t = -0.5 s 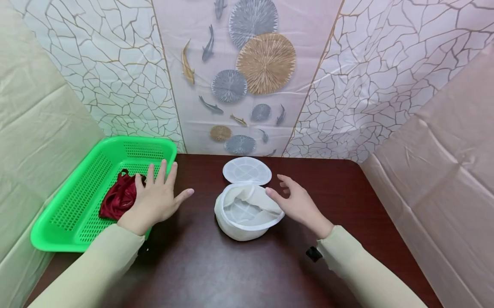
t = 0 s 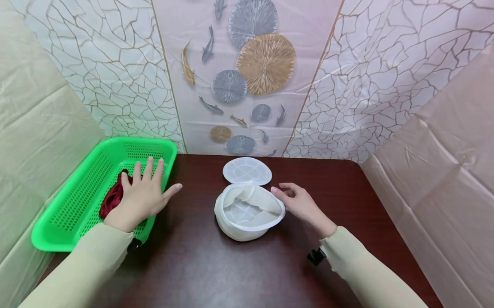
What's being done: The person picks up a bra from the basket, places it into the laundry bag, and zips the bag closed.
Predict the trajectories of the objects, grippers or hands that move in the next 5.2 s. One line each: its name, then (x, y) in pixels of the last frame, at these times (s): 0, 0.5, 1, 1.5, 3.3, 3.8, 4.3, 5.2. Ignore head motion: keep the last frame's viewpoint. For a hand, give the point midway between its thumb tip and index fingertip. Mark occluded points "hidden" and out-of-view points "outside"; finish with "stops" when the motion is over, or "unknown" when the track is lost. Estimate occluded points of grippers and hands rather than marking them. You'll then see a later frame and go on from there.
dark red bra: (114, 197) (114, 197) (138, 199) (139, 191) (138, 189) (145, 182) (146, 176) (150, 159)
left hand: (177, 171) (160, 171) (154, 185) (156, 192) (139, 185) (150, 193) unknown
right hand: (280, 187) (281, 198) (282, 201) stops

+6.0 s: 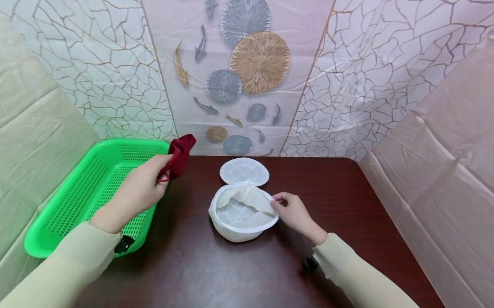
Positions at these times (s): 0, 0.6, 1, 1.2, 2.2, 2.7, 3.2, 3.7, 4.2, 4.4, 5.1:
dark red bra: (179, 155) (222, 178) (236, 188) (236, 190) (229, 206) (234, 206) (229, 207) (228, 209) (228, 209) (228, 210) (215, 200)
white mesh laundry bag: (243, 209) (239, 209) (241, 210) (242, 211) (235, 210) (237, 211) (235, 211) (234, 211) (234, 210) (233, 210) (232, 203)
left hand: (178, 167) (219, 189) (237, 202) (239, 205) (232, 224) (236, 217) (227, 203) (212, 187) (216, 199) (216, 200) (204, 190)
right hand: (276, 201) (270, 201) (268, 201) (268, 201) (266, 194) (267, 195) (267, 195) (267, 196) (266, 197) (264, 197) (270, 191)

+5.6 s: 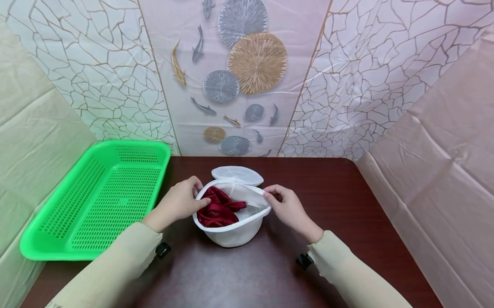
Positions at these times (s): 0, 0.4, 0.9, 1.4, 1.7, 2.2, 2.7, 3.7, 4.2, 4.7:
left hand: (211, 194) (211, 183) (207, 186) (205, 189) (206, 187) (204, 172) (210, 172) (209, 165) stops

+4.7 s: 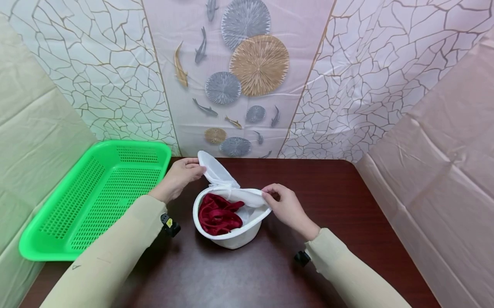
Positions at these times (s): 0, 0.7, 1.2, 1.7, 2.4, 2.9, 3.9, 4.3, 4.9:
left hand: (209, 163) (208, 163) (205, 167) (206, 163) (209, 163) (209, 166) (207, 184) (207, 196) (204, 199)
right hand: (267, 193) (267, 193) (267, 194) (265, 185) (262, 163) (263, 168) (264, 184) (265, 192) (265, 195)

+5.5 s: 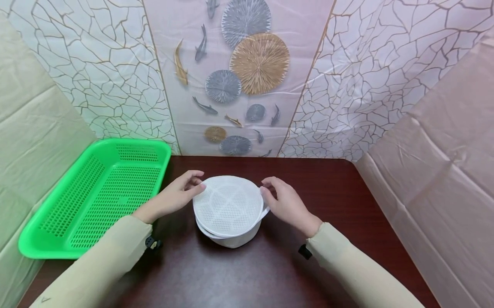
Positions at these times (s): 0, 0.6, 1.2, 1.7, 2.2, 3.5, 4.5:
white mesh laundry bag: (229, 211) (229, 213) (230, 221) (231, 220) (230, 216) (231, 219) (232, 227)
left hand: (210, 180) (217, 184) (216, 192) (221, 188) (232, 184) (232, 186) (238, 198)
right hand: (266, 186) (260, 188) (256, 195) (256, 195) (254, 186) (251, 189) (243, 191)

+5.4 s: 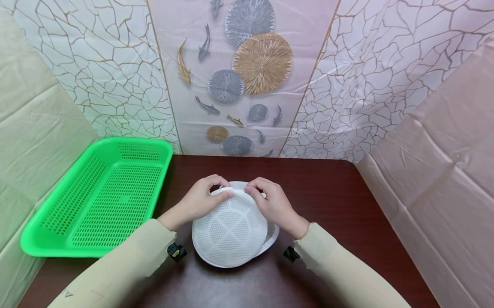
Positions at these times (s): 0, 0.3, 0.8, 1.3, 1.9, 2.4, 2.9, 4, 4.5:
white mesh laundry bag: (233, 225) (232, 223) (232, 224) (232, 224) (229, 222) (227, 221) (226, 221) (222, 215) (222, 215)
left hand: (237, 192) (234, 189) (243, 189) (242, 189) (237, 185) (238, 185) (243, 190) (228, 180) (233, 180)

